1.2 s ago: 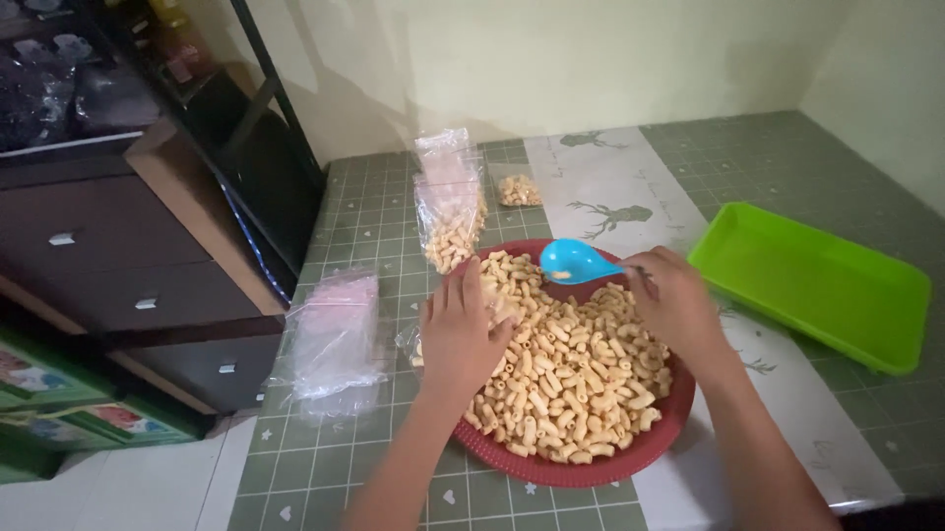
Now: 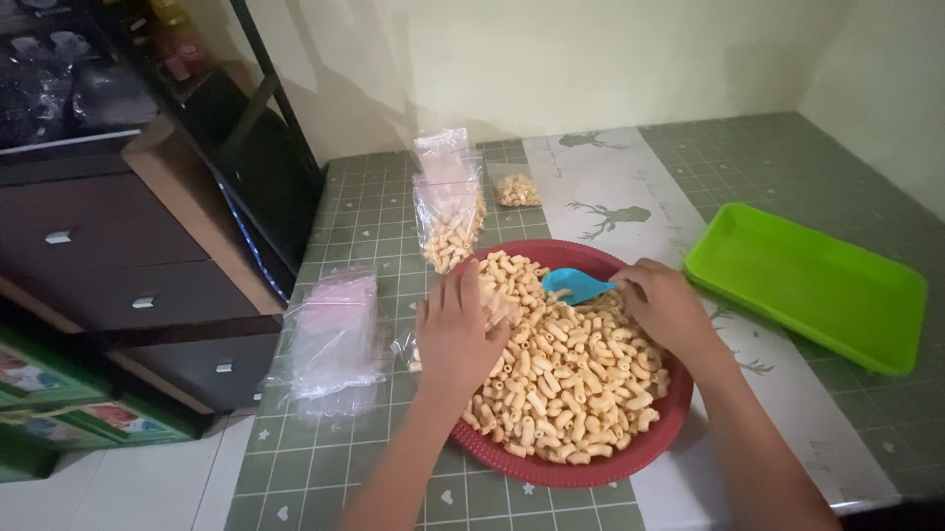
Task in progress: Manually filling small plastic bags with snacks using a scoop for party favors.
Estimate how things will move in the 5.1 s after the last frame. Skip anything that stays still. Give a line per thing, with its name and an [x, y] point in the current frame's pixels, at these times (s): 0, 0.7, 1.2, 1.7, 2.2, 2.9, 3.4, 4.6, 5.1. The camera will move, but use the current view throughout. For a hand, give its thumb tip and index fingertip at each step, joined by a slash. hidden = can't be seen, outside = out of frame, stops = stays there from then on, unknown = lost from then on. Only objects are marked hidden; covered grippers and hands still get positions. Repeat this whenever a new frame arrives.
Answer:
blue plastic scoop: [577, 286] [557, 255] [573, 281] [586, 263] [574, 278] [533, 263] [573, 279] [572, 282] [522, 271]
right hand: [622, 286]/[614, 285] [614, 280]/[596, 266] [623, 283]/[607, 282] [636, 272]/[624, 271] [629, 282]/[611, 277] [600, 289]/[579, 273] [620, 281]/[609, 280] [624, 288]/[606, 279] [593, 297]/[572, 280]

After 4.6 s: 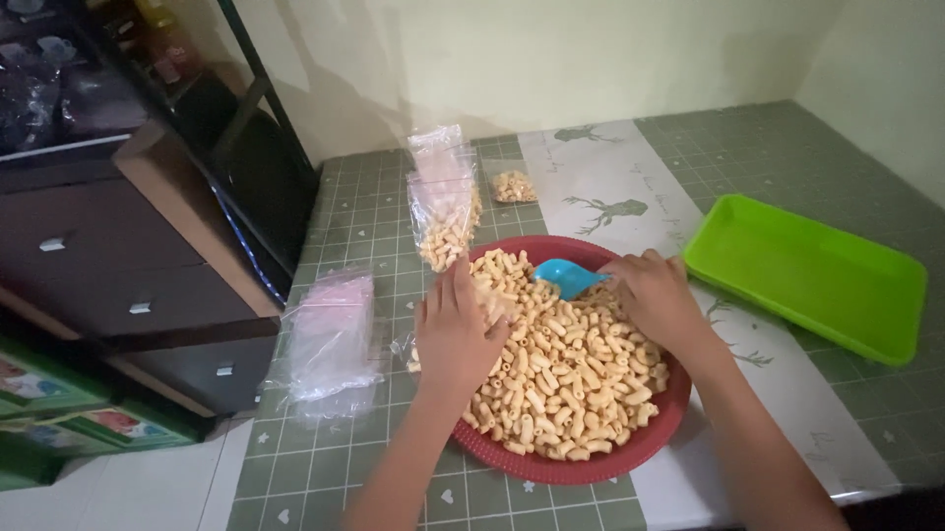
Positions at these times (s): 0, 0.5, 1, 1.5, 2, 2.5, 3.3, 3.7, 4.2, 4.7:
blue plastic scoop: [569, 277] [517, 268] [577, 282] [552, 270] [569, 269] [589, 259] [568, 277] [563, 281] [581, 272] [564, 262]
right hand: [621, 282]/[603, 274] [589, 292]/[568, 276] [632, 284]/[615, 280] [619, 281]/[597, 275] [627, 282]/[605, 275] [649, 271]/[627, 261] [623, 283]/[603, 278] [623, 281]/[600, 279] [636, 275]/[619, 272] [625, 275]/[607, 270]

